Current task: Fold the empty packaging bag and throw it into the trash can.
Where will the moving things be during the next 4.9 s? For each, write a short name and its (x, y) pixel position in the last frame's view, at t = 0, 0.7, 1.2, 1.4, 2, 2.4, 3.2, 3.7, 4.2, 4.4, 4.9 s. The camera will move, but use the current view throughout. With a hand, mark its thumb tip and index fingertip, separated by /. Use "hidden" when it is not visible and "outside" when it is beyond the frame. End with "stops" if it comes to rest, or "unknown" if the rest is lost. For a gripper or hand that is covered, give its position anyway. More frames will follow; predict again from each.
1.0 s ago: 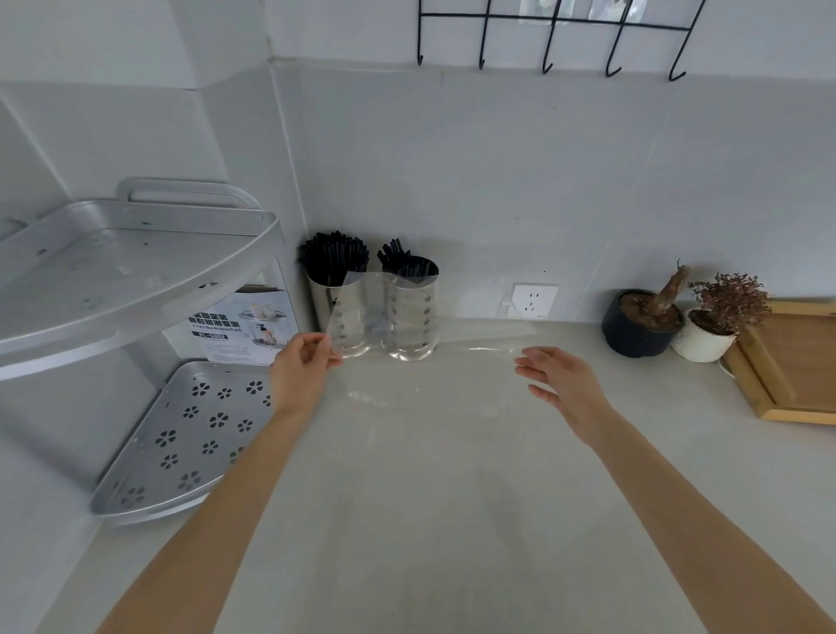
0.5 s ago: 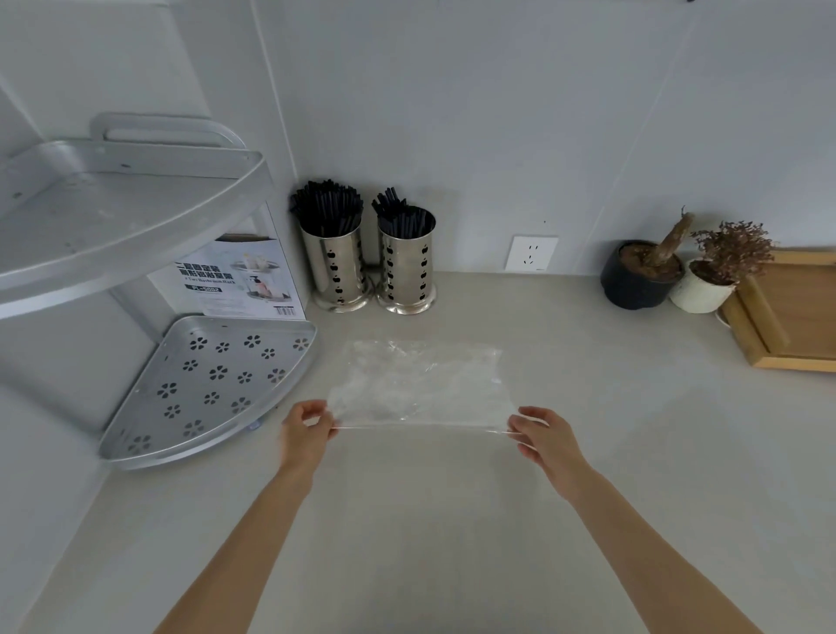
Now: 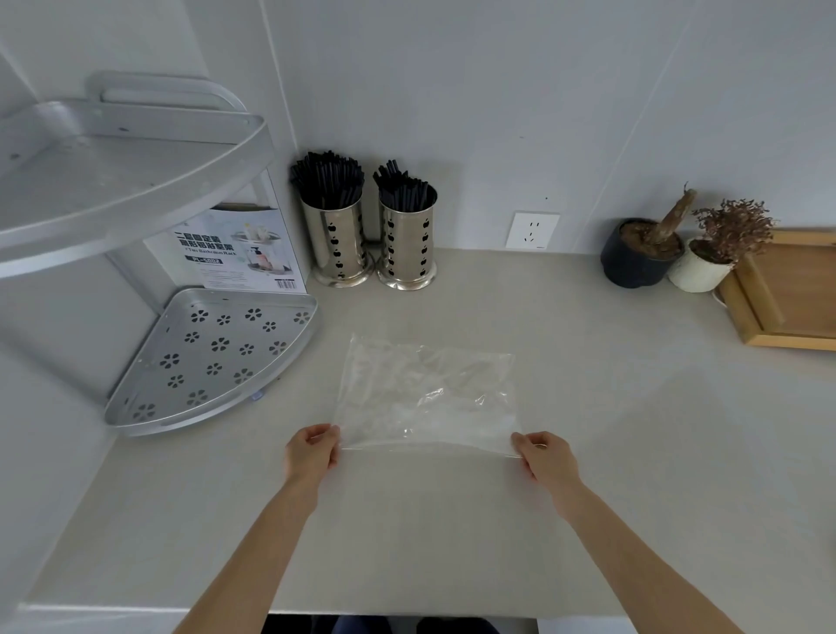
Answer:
clear plastic packaging bag: (427, 399) (435, 386) (415, 388) (398, 398) (393, 400) (417, 406) (432, 420) (446, 433) (429, 443) (427, 439) (411, 434)
left hand: (336, 430)/(333, 427) (359, 411)/(354, 409) (378, 407)/(374, 409) (391, 417)/(387, 417) (366, 397)/(362, 382) (373, 401)/(375, 375) (369, 402)/(380, 387) (365, 402)/(378, 391) (358, 376)/(375, 392) (373, 396)/(379, 383) (362, 393)/(368, 356)
right hand: (514, 435)/(515, 445) (521, 419)/(519, 428) (490, 436)/(487, 445) (469, 452)/(473, 460) (506, 387)/(505, 386) (496, 366)/(460, 390) (483, 404)/(480, 388) (492, 399)/(503, 399) (509, 387)/(490, 396) (482, 395)/(482, 394) (469, 397)/(469, 375)

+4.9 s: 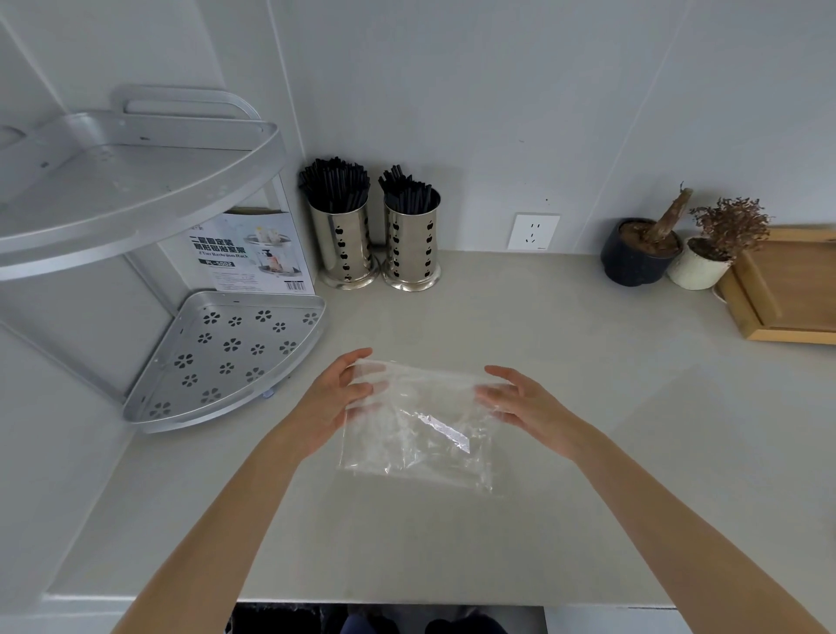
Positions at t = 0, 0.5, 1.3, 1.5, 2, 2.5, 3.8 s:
clear plastic packaging bag: (419, 426) (390, 419) (297, 509) (271, 567) outside outside outside
left hand: (372, 387)/(377, 351) (337, 389)/(347, 394) (236, 535)/(228, 511) (207, 620)/(197, 593) outside outside outside
right hand: (475, 390)/(475, 370) (445, 392)/(440, 385) (339, 440)/(337, 442) (304, 525)/(306, 494) outside/(201, 631) outside (252, 630)/(247, 626)

